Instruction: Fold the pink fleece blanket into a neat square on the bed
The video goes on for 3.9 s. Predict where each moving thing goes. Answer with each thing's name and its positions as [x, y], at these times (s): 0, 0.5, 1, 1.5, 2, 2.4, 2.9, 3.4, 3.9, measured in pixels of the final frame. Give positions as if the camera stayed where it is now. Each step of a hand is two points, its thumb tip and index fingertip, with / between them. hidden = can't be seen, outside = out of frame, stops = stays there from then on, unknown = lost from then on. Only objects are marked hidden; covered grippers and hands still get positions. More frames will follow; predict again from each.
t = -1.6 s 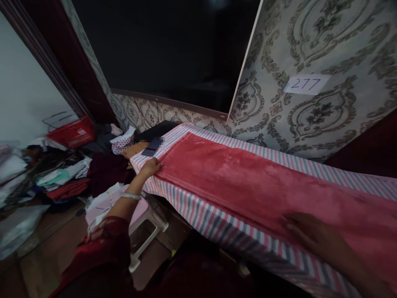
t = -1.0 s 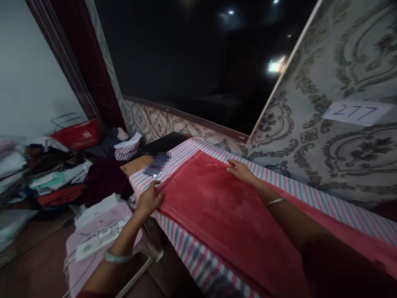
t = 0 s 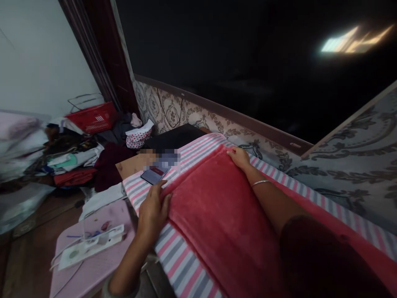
pink fleece blanket: [254, 244] [248, 236] [248, 230] [256, 237] outside outside outside outside outside
left hand: [169, 193]/[167, 182] [162, 190]/[159, 183] [159, 193]/[158, 183] [157, 189]/[154, 183] [159, 187]/[155, 177] [161, 188]/[158, 174] [160, 186]/[160, 178] unknown
right hand: [227, 153]/[228, 156] [222, 148]/[222, 150] [222, 139]/[223, 142] [221, 148]/[221, 147] [332, 207]/[327, 213] unknown

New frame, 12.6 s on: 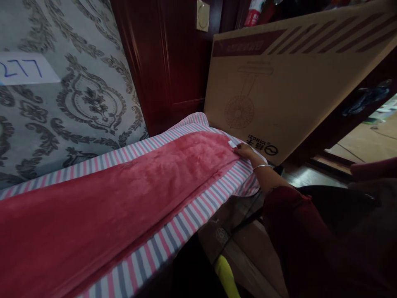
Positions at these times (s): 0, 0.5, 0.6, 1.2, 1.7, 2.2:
pink fleece blanket: [96, 211] [96, 213] [96, 214] [85, 228] [84, 223] [100, 221]

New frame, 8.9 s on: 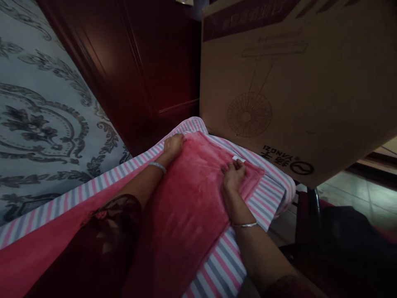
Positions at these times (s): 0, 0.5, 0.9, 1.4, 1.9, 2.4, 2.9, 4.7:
pink fleece blanket: [146, 252] [131, 267] [115, 272] [136, 244] [141, 244] [131, 252] [128, 247] [140, 235]
left hand: [185, 142]/[184, 145] [171, 152]/[168, 157] [162, 157]/[163, 161] [160, 159]/[161, 160] [158, 159]/[161, 161] [152, 159]/[155, 163] [153, 157]/[150, 162] [156, 161]/[153, 165]
right hand: [231, 163]/[237, 160] [230, 163]/[236, 159] [227, 161]/[233, 158] [227, 152]/[231, 145] [201, 142]/[208, 143] [203, 145]/[207, 144] [213, 126]/[212, 125] [209, 144]/[214, 145]

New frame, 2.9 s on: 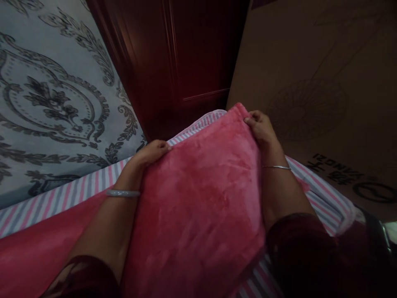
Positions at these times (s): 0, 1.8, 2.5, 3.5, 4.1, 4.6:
pink fleece blanket: [140, 244] [152, 230] [144, 231] [51, 280] outside outside
left hand: [172, 148]/[168, 154] [174, 153]/[170, 157] [175, 151]/[168, 155] [249, 247]/[252, 237] [207, 279]/[221, 264] outside
right hand: [244, 120]/[242, 119] [235, 141]/[240, 143] [279, 167]/[283, 173] [283, 168]/[285, 174] [285, 169]/[290, 173] unknown

